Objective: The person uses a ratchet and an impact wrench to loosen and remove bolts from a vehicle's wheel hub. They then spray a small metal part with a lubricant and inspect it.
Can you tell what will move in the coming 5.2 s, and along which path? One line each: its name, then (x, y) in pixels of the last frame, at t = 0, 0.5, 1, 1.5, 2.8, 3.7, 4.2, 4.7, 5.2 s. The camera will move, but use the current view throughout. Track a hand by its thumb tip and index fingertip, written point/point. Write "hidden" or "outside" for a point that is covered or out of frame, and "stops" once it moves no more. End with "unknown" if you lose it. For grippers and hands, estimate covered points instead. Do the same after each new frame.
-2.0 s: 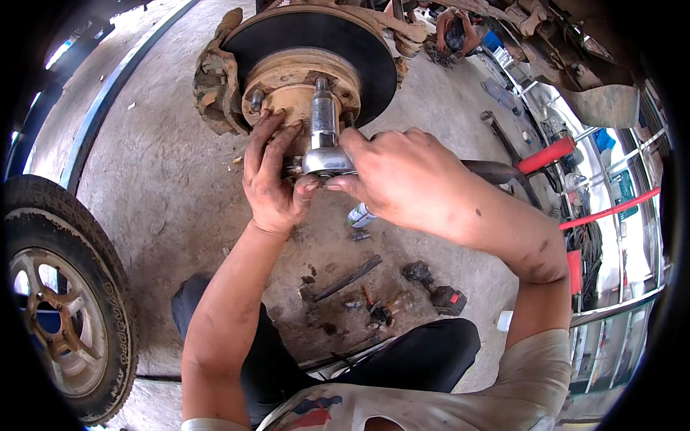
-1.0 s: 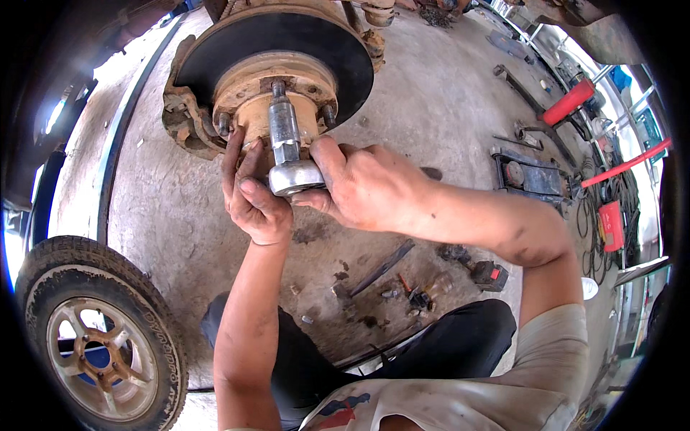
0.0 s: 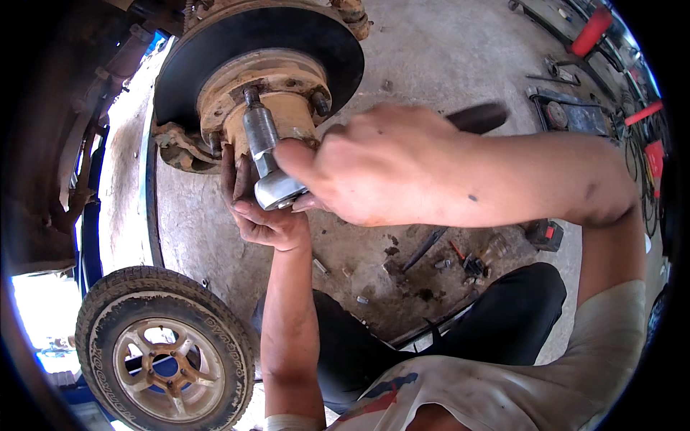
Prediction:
chrome ratchet wrench with black grip: (285, 187) (308, 176) (309, 174) (334, 162) (327, 156) (344, 152) (347, 152) (377, 140) (381, 128)
chrome deep socket: (261, 137) (278, 131) (275, 134) (298, 116) (286, 123) (304, 113) (309, 108) (335, 87) (335, 75)
left hand: (239, 203)/(247, 158) (250, 197)/(261, 151) (247, 196)/(258, 157) (261, 179)/(270, 146) (256, 183)/(259, 155) (259, 178)/(266, 150) (265, 176)/(266, 151) (264, 180)/(266, 152) (271, 183)/(259, 158)
right hand: (320, 203)/(327, 158) (335, 183)/(338, 151) (336, 189)/(317, 138) (339, 192)/(334, 135) (340, 186)/(335, 131) (350, 182)/(346, 127) (350, 189)/(351, 133) (366, 179)/(373, 131) (381, 167)/(367, 116)

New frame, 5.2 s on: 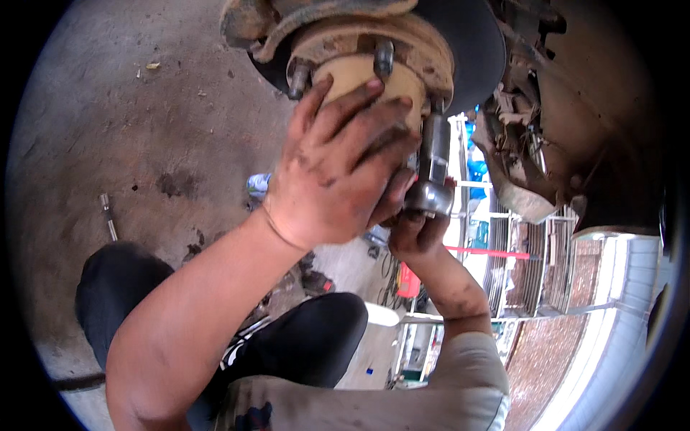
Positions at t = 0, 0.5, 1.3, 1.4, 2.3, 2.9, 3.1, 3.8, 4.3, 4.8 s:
chrome ratchet wrench with black grip: (428, 199) (426, 200) (420, 193) (419, 194) (408, 192) (387, 185) (387, 190) (399, 187) (412, 194) (406, 185)
chrome deep socket: (434, 148) (432, 148) (424, 144) (425, 144) (408, 138) (396, 129) (403, 141) (412, 133) (425, 146) (416, 133)
left hand: (394, 177)/(407, 149) (392, 169)/(401, 142) (390, 166)/(401, 145) (389, 164)/(401, 143) (381, 150)/(381, 128) (388, 155)/(371, 116) (388, 160)/(373, 124) (376, 154)/(368, 115) (379, 158)/(372, 125) (374, 151)/(358, 119)
right hand: (387, 209)/(412, 178) (394, 218)/(426, 182) (394, 215)/(424, 180) (397, 216)/(425, 179) (397, 216)/(427, 180) (375, 213)/(407, 168) (363, 211)/(391, 174) (384, 211)/(417, 169) (394, 216)/(418, 180) (389, 209)/(414, 163)

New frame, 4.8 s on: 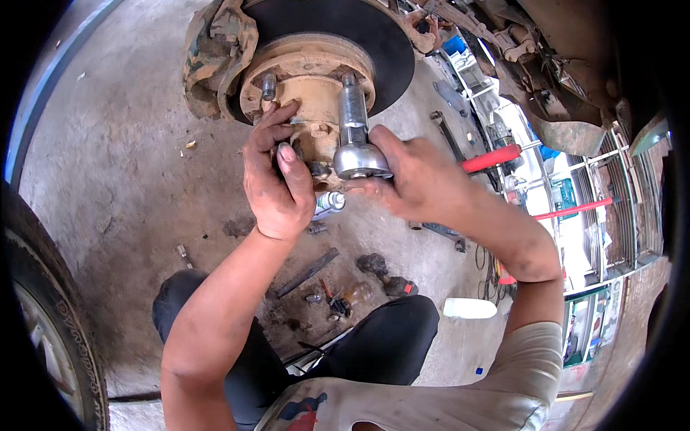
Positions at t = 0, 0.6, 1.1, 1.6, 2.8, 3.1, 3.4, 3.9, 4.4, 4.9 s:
chrome ratchet wrench with black grip: (367, 162) (369, 156) (376, 161) (379, 168) (373, 171) (329, 182) (327, 171) (331, 179) (395, 156) (375, 162)
chrome deep socket: (353, 113) (350, 111) (360, 114) (334, 111) (343, 116) (304, 115) (298, 107) (301, 112) (389, 127) (350, 114)
left hand: (290, 147)/(281, 130) (293, 145)/(288, 129) (264, 114)/(245, 113) (298, 81)/(266, 111) (289, 72)/(260, 100) (289, 73)/(254, 97) (286, 75)/(259, 95) (278, 74)/(261, 96) (256, 71)/(251, 99) (257, 73)/(251, 102)
right hand: (357, 188)/(368, 139) (367, 188)/(389, 143) (367, 194)/(382, 147) (416, 202)/(426, 189) (417, 198)/(418, 184) (348, 207)/(353, 197) (357, 197)/(358, 185) (365, 205)/(368, 193) (432, 165)/(434, 158) (414, 178)/(413, 169)

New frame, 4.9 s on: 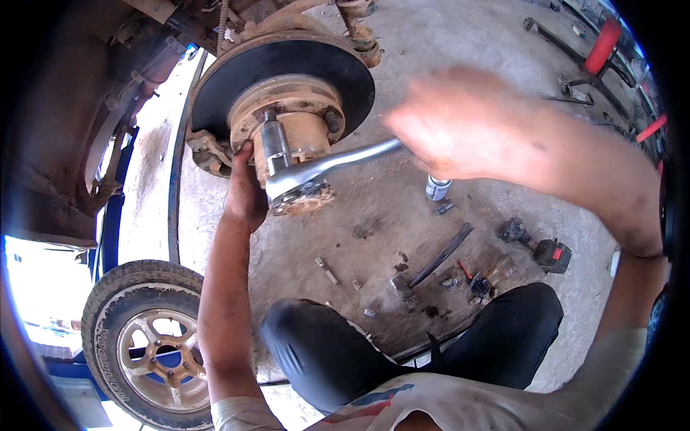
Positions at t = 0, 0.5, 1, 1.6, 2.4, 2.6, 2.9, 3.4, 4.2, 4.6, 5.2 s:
chrome ratchet wrench with black grip: (347, 157) (362, 160) (367, 164) (336, 165) (371, 153) (344, 177) (365, 174) (332, 167) (391, 232) (367, 214) (450, 129)
chrome deep socket: (276, 144) (288, 136) (301, 129) (267, 148) (292, 127) (270, 152) (305, 129) (302, 128) (361, 188) (334, 170) (433, 103)
left hand: (246, 140)/(280, 144) (247, 142)/(280, 143) (261, 130)/(291, 132) (247, 144)/(281, 143) (267, 127)/(298, 126) (238, 151)/(267, 145) (253, 134)/(284, 138) (240, 143)/(278, 138) (281, 187)/(316, 170) (264, 198)/(262, 189) (280, 145)/(264, 127)
right hand: (420, 144)/(415, 133) (424, 167)/(417, 157) (424, 176)/(423, 163) (422, 158)/(417, 148) (453, 172)/(463, 154) (417, 186)/(423, 172) (399, 199)/(406, 187) (330, 203)/(356, 153) (373, 264)/(393, 219) (350, 249)/(371, 202) (459, 149)/(442, 150)

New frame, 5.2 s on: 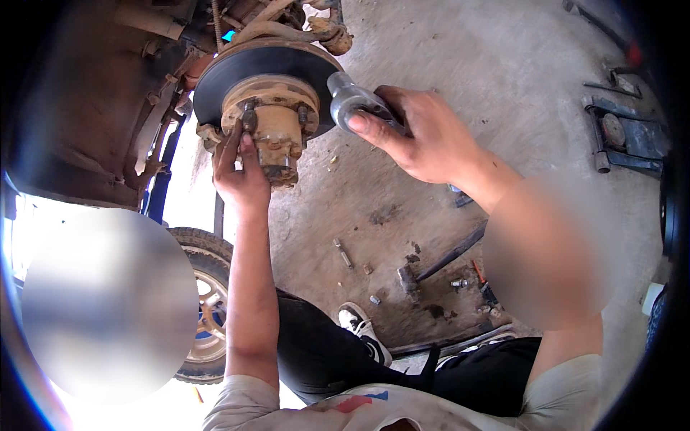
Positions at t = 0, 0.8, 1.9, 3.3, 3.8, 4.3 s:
chrome ratchet wrench with black grip: (367, 108) (400, 183) (331, 74) (335, 11) (457, 244) (463, 255)
chrome deep socket: (340, 85) (324, 187) (350, 183) (349, 182) (379, 223) (397, 249)
left hand: (246, 137)/(238, 124) (331, 202)/(323, 177) (352, 199)/(343, 174) (349, 199)/(345, 171) (386, 253)/(383, 240) (392, 258)/(391, 244)
right hand: (348, 127)/(382, 131) (353, 155)/(373, 200) (275, 113)/(271, 93) (234, 68)/(278, 49) (432, 255)/(447, 248) (491, 217)/(496, 212)

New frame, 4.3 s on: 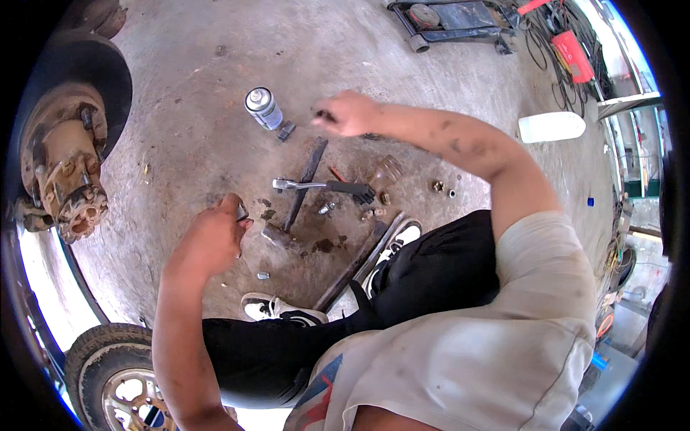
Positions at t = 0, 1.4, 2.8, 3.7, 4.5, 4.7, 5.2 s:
chrome deep socket: (241, 211) (221, 153) (105, 211) hidden (63, 157) (67, 153) (63, 146)
black and red cordless impact wrench: hidden (383, 72) (115, 241) (120, 280) (99, 223) (112, 205) (108, 196)
left hand: (243, 223)/(233, 210) (231, 180)/(218, 159) (109, 197)/(85, 204) (93, 217)/(72, 219) (83, 198)/(98, 164) (82, 201)/(91, 165) (81, 202)/(92, 164)
right hand: (319, 129)/(322, 123) (368, 85)/(362, 65) (201, 264)/(184, 219) (195, 257)/(154, 244) (140, 214)/(93, 164) (146, 202)/(93, 161) (139, 219)/(90, 141)

